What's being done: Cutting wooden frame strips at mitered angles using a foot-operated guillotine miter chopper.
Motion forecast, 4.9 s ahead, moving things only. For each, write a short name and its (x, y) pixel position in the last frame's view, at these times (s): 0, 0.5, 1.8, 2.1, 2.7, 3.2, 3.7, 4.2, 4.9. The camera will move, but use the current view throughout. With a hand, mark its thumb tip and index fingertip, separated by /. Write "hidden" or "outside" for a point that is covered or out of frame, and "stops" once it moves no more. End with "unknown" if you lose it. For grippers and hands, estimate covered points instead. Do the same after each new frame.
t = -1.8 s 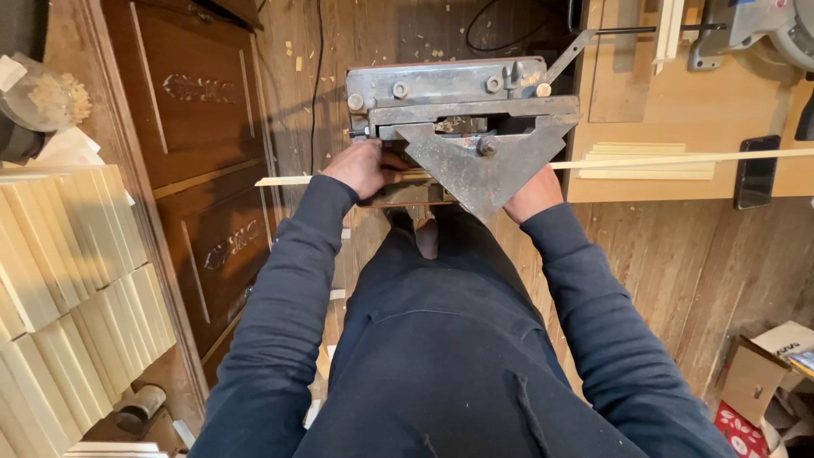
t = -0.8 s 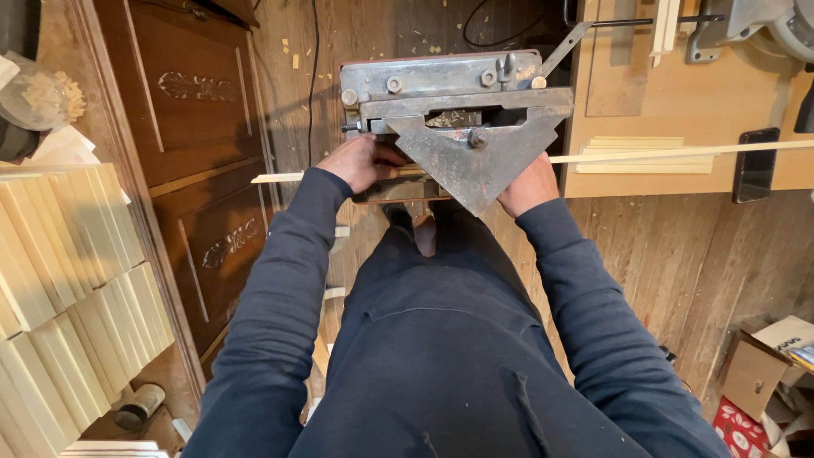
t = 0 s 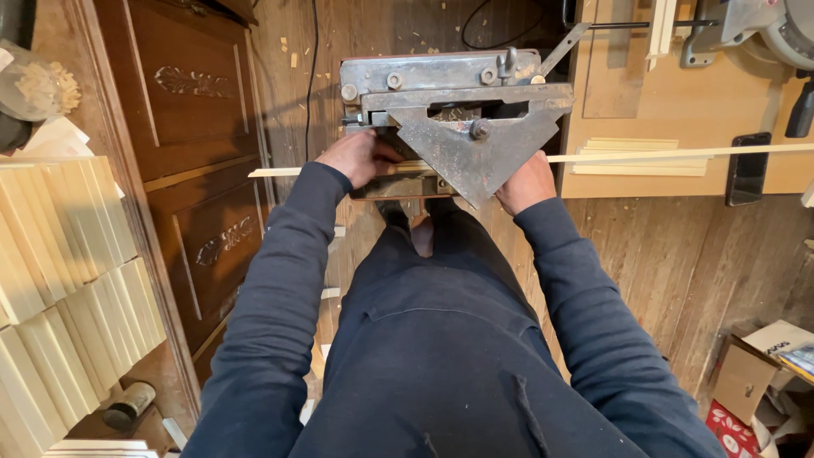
right hand: (488, 171)/(491, 156) (485, 171)/(490, 155) (485, 169)/(488, 151) (484, 164)/(496, 140) (486, 168)/(495, 152) (492, 167)/(488, 152) (493, 166)/(491, 146) stops

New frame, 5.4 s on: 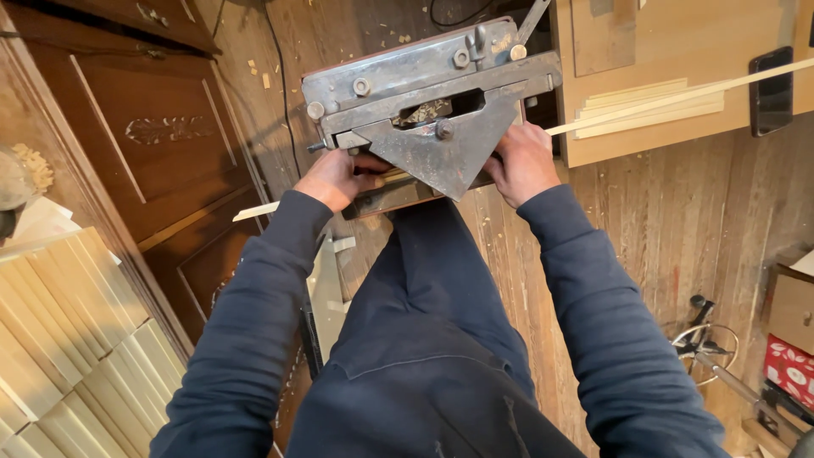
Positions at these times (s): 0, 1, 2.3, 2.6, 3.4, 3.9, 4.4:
right hand: (485, 162)/(480, 142) (483, 164)/(477, 143) (486, 165)/(478, 145) (488, 156)/(490, 136) (481, 153)/(480, 131) (495, 138)/(493, 129) (486, 158)/(487, 131)

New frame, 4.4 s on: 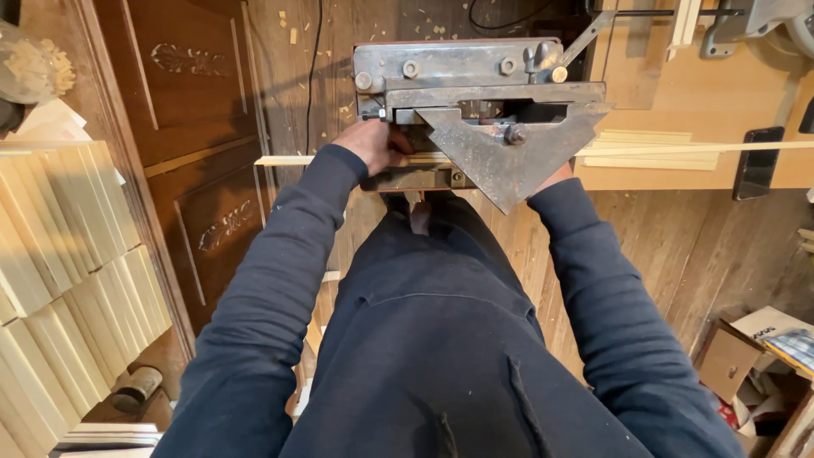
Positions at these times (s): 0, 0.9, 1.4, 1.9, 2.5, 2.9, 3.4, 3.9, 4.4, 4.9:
long pale wooden strip: (600, 151) (597, 151) (596, 152) (599, 151) (607, 154) (610, 154) (612, 154) (580, 162) (506, 183) (461, 208)
left hand: (402, 163)/(406, 152) (402, 162)/(404, 149) (401, 162)/(406, 148) (399, 162)/(406, 150) (397, 163)/(403, 149) (398, 164)/(405, 149) (397, 161)/(403, 147) (389, 153)/(401, 139) (327, 173)/(317, 161) (250, 198)/(230, 179)
right hand: (508, 165)/(514, 139) (469, 175)/(461, 160) (464, 176)/(457, 162) (502, 163)/(503, 138) (515, 167)/(514, 148) (517, 164)/(511, 145) (531, 152)/(534, 131) (403, 194)/(411, 155) (405, 197)/(405, 165) (401, 206)/(401, 171)

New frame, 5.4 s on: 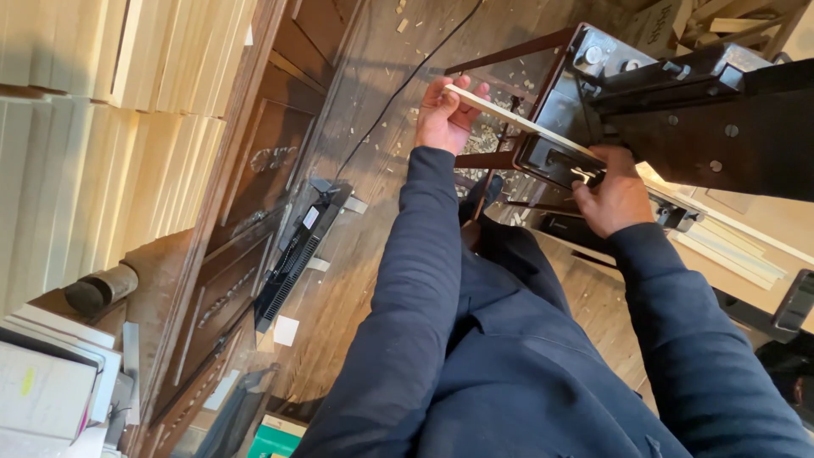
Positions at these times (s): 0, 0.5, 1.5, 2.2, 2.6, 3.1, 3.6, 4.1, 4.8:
long pale wooden strip: (664, 196) (668, 197) (678, 192) (679, 189) (680, 189) (686, 187) (779, 205) (789, 199) (797, 194)
left hand: (450, 96)/(448, 82) (448, 97)/(447, 84) (445, 98)/(443, 84) (447, 95)/(446, 83) (449, 95)/(448, 82) (449, 92)/(449, 81) (437, 25)/(446, 20) (604, 133)/(609, 124) (589, 137)/(591, 131)
right hand: (578, 184)/(596, 151) (584, 187)/(598, 154) (586, 179)/(597, 149) (599, 150)/(601, 145) (599, 150)/(599, 148) (590, 157)/(608, 147) (580, 162)/(615, 131) (576, 172)/(591, 177) (621, 165)/(664, 114)

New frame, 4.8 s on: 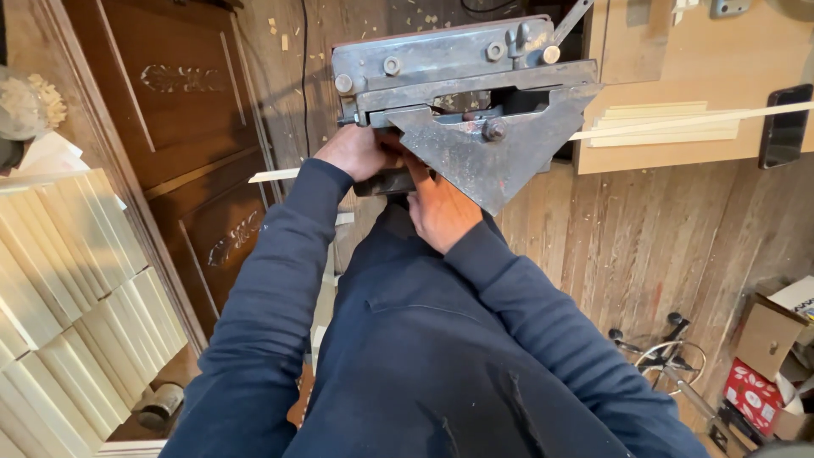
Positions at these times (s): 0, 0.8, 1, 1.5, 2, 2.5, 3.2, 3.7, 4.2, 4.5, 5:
long pale wooden strip: (600, 132) (601, 131) (600, 124) (604, 130) (620, 124) (611, 127) (596, 135) (604, 133) (600, 133) (602, 134) (590, 135)
right hand: (411, 200)/(411, 146) (525, 123)/(537, 121) (532, 115)/(542, 114) (533, 130)/(542, 127) (482, 179)/(488, 161) (432, 176)/(436, 154) (472, 170)/(456, 170) (515, 138)/(527, 122) (514, 137)/(524, 133) (512, 134)/(520, 131) (520, 128)/(528, 125)

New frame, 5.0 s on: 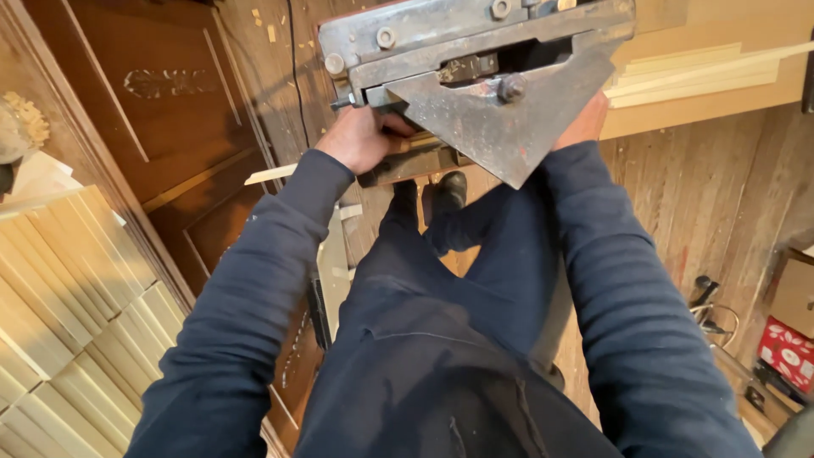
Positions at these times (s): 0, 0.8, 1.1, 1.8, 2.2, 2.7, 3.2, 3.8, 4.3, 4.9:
long pale wooden strip: (631, 87) (628, 90) (627, 89) (630, 89) (628, 87) (631, 90) (674, 79) (676, 82) (703, 83) (703, 83)
short mitered wooden piece: hidden hidden hidden hidden hidden hidden (307, 169) (356, 254) (436, 297) (456, 291)
left hand: (404, 147)/(407, 133) (405, 148)/(408, 132) (404, 149)/(408, 133) (405, 148)/(406, 133) (403, 148)/(403, 133) (390, 150)/(394, 136) (363, 161)/(366, 145) (336, 223)/(358, 203) (428, 268)/(440, 259) (448, 321)/(455, 295)
right hand: (546, 89)/(554, 84) (531, 90)/(540, 85) (530, 85)/(539, 83) (531, 89)/(538, 83) (530, 85)/(540, 86) (539, 92)/(545, 90) (560, 99)/(567, 90) (555, 106)/(566, 82) (454, 254)/(446, 250) (495, 231)/(487, 230)

